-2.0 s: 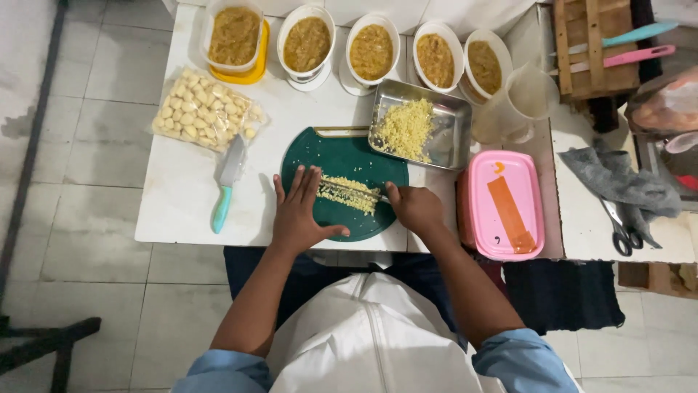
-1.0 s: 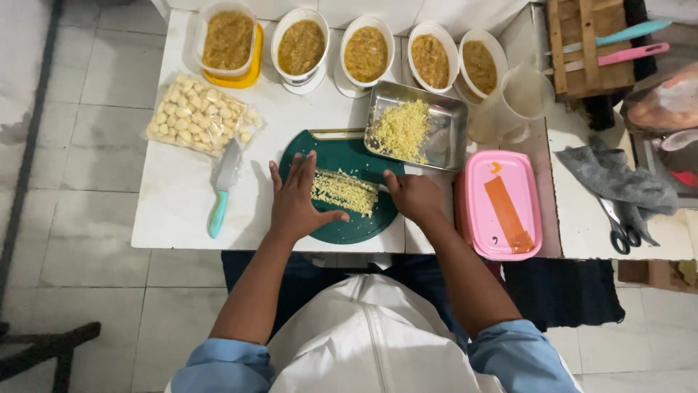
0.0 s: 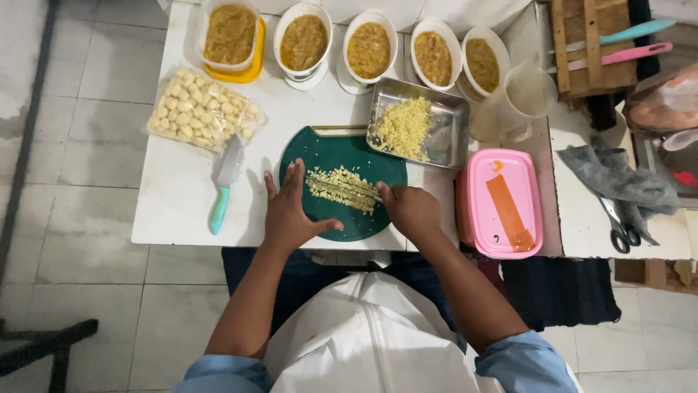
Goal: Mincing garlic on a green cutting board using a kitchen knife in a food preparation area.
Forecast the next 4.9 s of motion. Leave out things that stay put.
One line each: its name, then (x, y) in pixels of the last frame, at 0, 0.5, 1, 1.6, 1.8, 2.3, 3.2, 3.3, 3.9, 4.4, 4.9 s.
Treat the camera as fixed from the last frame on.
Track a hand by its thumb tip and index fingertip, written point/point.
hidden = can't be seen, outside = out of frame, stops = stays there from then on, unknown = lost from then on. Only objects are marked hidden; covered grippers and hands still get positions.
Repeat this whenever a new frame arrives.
kitchen knife with steel blade: (353, 191) (354, 201) (355, 206) (357, 201) (360, 198) (365, 208) (365, 207) (365, 210) (366, 211) (365, 203) (360, 196)
left hand: (345, 229)/(301, 162) (343, 241)/(309, 177) (346, 244)/(307, 181) (345, 237)/(314, 175) (350, 234)/(316, 169) (357, 247)/(323, 183) (355, 247)/(321, 185) (354, 248)/(321, 190) (357, 246)/(321, 188) (357, 241)/(322, 181) (353, 230)/(317, 171)
right hand: (381, 183)/(392, 206) (380, 194)/(393, 215) (380, 199)/(395, 224) (382, 194)/(394, 219) (388, 186)/(398, 213) (396, 200)/(406, 224) (396, 197)/(406, 223) (394, 202)/(405, 226) (396, 203)/(403, 223) (393, 193)/(404, 217) (388, 185)/(399, 209)

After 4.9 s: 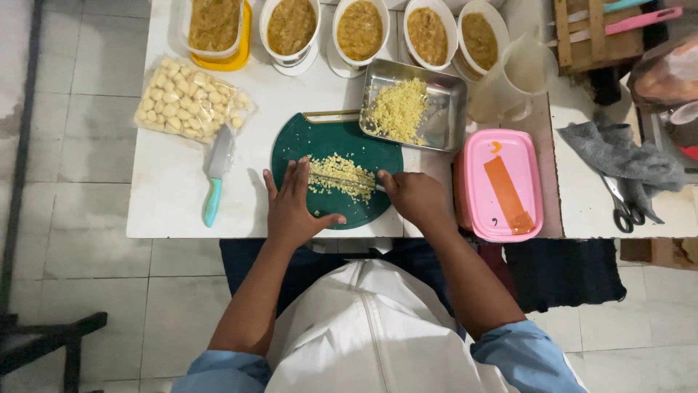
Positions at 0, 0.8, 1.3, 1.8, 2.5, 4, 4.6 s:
kitchen knife with steel blade: (353, 182) (356, 185) (358, 178) (359, 174) (358, 165) (353, 173) (352, 185)
left hand: (347, 218)/(308, 159) (350, 221)/(310, 158) (346, 215)/(314, 155) (350, 210)/(313, 145) (350, 198)/(309, 135) (346, 215)/(309, 151) (345, 228)/(304, 160)
right hand: (381, 170)/(394, 194) (383, 174)/(396, 200) (381, 172)/(395, 195) (386, 162)/(397, 190) (385, 156)/(395, 179) (380, 170)/(391, 191) (378, 176)/(387, 195)

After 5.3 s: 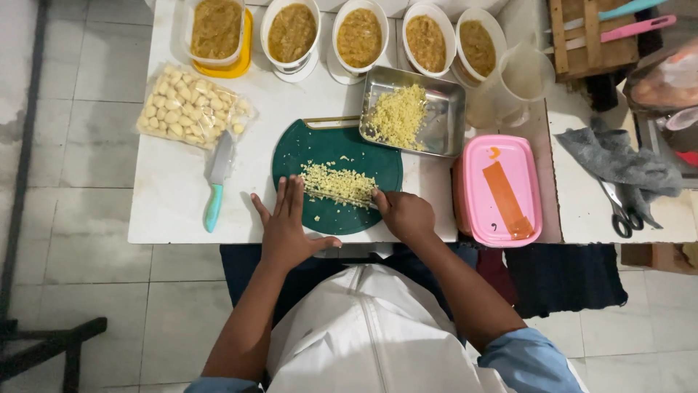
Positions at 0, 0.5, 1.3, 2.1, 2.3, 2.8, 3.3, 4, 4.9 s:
kitchen knife with steel blade: (349, 199) (350, 193) (352, 177) (350, 187) (351, 190) (347, 197) (345, 221) (352, 193) (353, 178)
left hand: (341, 240)/(303, 178) (342, 232)/(302, 168) (342, 213)/(305, 150) (344, 224)/(302, 160) (343, 227)/(304, 166) (339, 235)/(296, 174) (339, 263)/(296, 202) (344, 234)/(306, 173) (344, 215)/(303, 149)
right hand: (375, 192)/(387, 213) (377, 185)/(390, 206) (379, 168)/(389, 194) (377, 178)/(388, 199) (378, 182)/(388, 200) (374, 188)/(388, 214) (366, 207)/(383, 232) (375, 181)/(390, 206) (380, 166)/(392, 190)

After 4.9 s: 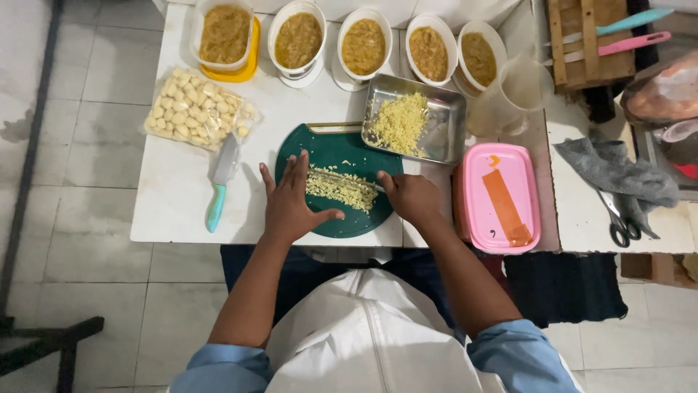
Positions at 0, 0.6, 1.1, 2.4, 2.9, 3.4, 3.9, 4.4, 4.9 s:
kitchen knife with steel blade: (354, 181) (355, 180) (356, 189) (357, 180) (352, 183) (353, 188) (356, 195) (356, 203) (356, 194)
left hand: (344, 217)/(305, 151) (346, 216)/(308, 153) (352, 229)/(310, 163) (352, 213)/(313, 151) (349, 218)/(305, 153) (347, 227)/(308, 165) (349, 237)/(310, 173) (349, 242)/(310, 180) (352, 234)/(311, 168)
right hand: (380, 170)/(392, 194) (385, 169)/(397, 199) (387, 178)/(395, 204) (381, 169)/(396, 193) (379, 173)/(395, 199) (376, 180)/(390, 205) (378, 184)/(398, 212) (379, 192)/(395, 216) (379, 185)/(397, 212)

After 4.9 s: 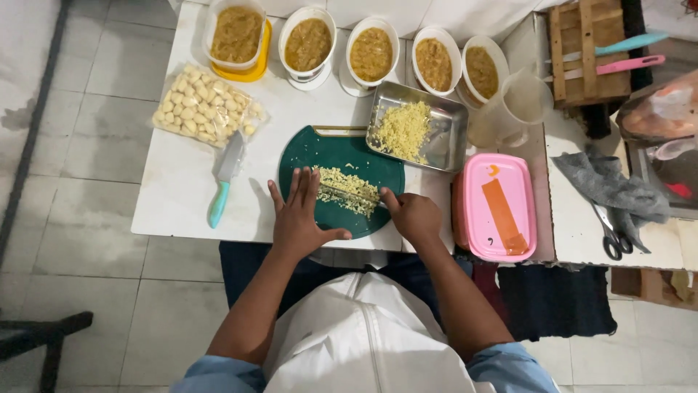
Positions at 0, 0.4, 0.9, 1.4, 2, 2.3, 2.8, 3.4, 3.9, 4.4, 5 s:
kitchen knife with steel blade: (359, 198) (358, 188) (358, 181) (358, 176) (355, 192) (355, 195) (354, 198) (357, 191) (363, 188) (373, 195) (372, 193)
left hand: (353, 237)/(316, 170) (350, 229)/(319, 164) (350, 218)/(316, 153) (344, 226)/(320, 155) (346, 238)/(313, 171) (348, 240)/(312, 172) (348, 244)/(311, 178) (352, 231)/(314, 166) (354, 225)/(317, 162) (364, 236)/(330, 170) (361, 233)/(328, 172)
right hand: (381, 190)/(397, 217) (383, 181)/(397, 203) (382, 173)/(394, 197) (379, 174)/(396, 194) (376, 189)/(393, 211) (377, 192)/(394, 214) (377, 195)/(393, 215) (384, 182)/(396, 203) (398, 180)/(403, 200) (408, 189)/(415, 209) (403, 187)/(410, 204)

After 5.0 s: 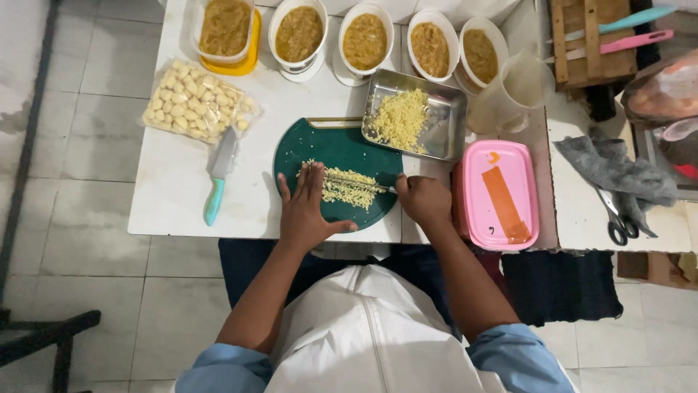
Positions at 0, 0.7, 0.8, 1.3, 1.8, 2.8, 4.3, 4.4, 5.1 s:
kitchen knife with steel blade: (369, 186) (366, 176) (367, 171) (359, 184) (356, 190) (356, 189) (354, 186) (355, 186) (351, 195)
left hand: (359, 226)/(323, 166) (356, 213)/(320, 152) (357, 209)/(320, 145) (350, 232)/(315, 164) (347, 233)/(310, 171) (352, 232)/(311, 167) (349, 222)/(309, 162) (351, 226)/(309, 162) (346, 234)/(303, 172)
right hand: (401, 178)/(408, 195) (398, 167)/(404, 187) (400, 161)/(407, 184) (385, 173)/(398, 196) (382, 182)/(395, 204) (381, 179)/(395, 204) (380, 177)/(394, 200) (381, 176)/(395, 199) (376, 185)/(397, 212)

